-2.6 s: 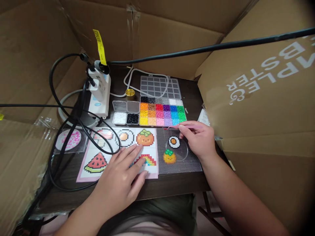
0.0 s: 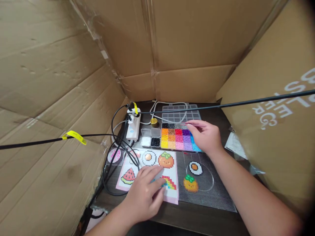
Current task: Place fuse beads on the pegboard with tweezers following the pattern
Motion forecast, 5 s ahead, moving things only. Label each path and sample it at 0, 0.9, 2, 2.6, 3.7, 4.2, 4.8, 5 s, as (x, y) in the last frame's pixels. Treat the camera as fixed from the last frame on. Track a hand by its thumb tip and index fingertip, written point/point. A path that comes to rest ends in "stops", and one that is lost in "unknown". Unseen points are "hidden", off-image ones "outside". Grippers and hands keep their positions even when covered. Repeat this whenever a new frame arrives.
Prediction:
pink tweezers: (190, 124) (194, 131) (193, 132) (208, 132) (203, 155) stops
right hand: (188, 124)/(186, 123) (190, 131)/(188, 131) (190, 130)/(189, 131) (202, 131)/(197, 131) (198, 153)/(196, 154) stops

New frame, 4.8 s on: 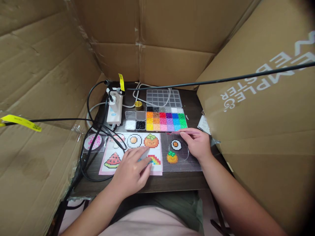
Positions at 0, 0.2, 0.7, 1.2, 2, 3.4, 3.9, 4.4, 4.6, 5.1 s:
pink tweezers: (184, 132) (183, 132) (183, 131) (184, 132) (183, 130) (172, 113) (172, 113) (175, 113) (180, 113) (184, 133)
left hand: (148, 164)/(152, 160) (148, 164)/(152, 160) (148, 164)/(151, 161) (151, 170)/(154, 161) (147, 164)/(153, 161) stops
right hand: (180, 132)/(178, 132) (181, 131)/(178, 133) (181, 131)/(179, 131) (181, 130)/(179, 131) (181, 127)/(179, 128) (171, 112)/(168, 114) (170, 113)/(169, 114) (172, 112)/(170, 113) (179, 110)/(176, 111) (182, 132)/(179, 133)

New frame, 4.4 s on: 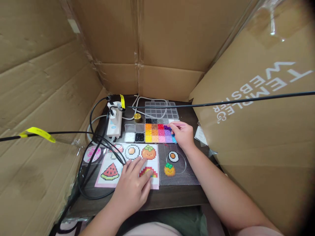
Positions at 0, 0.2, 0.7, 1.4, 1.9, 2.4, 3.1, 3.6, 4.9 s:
pink tweezers: (172, 125) (178, 125) (181, 145) (180, 145) (182, 145) (183, 145) (184, 142) stops
right hand: (169, 124)/(168, 125) (176, 123)/(173, 124) (180, 144)/(178, 145) (178, 144)/(175, 145) (179, 144)/(177, 143) (179, 143)/(178, 142) (181, 143)/(180, 142) stops

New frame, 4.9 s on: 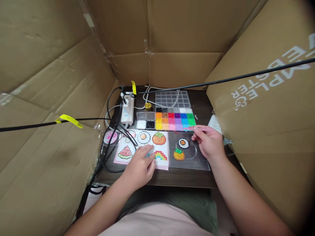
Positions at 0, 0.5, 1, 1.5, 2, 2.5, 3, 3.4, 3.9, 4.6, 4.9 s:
pink tweezers: (197, 129) (200, 130) (183, 106) (183, 111) (183, 110) (182, 107) (179, 111) (178, 112) (178, 112) (194, 105) (197, 125)
right hand: (193, 127)/(194, 128) (193, 128)/(193, 128) (179, 106)/(179, 108) (180, 110)/(179, 111) (181, 109)/(179, 110) (179, 107)/(178, 107) (176, 111)/(176, 112) (175, 111)/(175, 113) (175, 112)/(175, 113) (190, 104)/(189, 104) (193, 125)/(192, 125)

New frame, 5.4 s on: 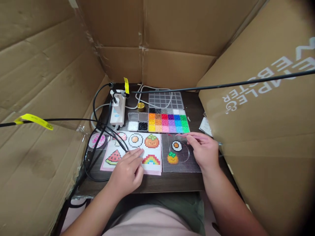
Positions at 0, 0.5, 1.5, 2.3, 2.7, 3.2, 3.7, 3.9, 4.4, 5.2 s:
pink tweezers: (191, 136) (201, 147) (201, 147) (203, 139) (188, 132) (184, 133) stops
right hand: (187, 134)/(184, 134) (199, 146)/(198, 144) (198, 146)/(196, 144) (200, 138)/(198, 138) (184, 129)/(182, 130) (181, 132)/(179, 132) stops

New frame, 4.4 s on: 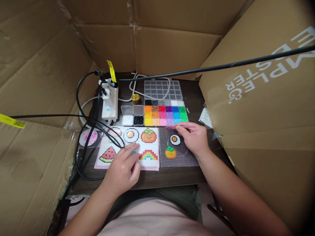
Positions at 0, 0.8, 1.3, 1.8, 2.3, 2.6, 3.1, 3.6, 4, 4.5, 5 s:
pink tweezers: (180, 126) (180, 126) (185, 103) (175, 106) (174, 106) (174, 107) (180, 105) (186, 126) (180, 127) stops
right hand: (176, 125)/(175, 126) (177, 126)/(175, 125) (180, 104)/(179, 104) (171, 105)/(170, 107) (170, 106)/(169, 108) (170, 106)/(169, 108) (176, 103)/(175, 105) (181, 124)/(179, 125) (176, 126)/(174, 127) stops

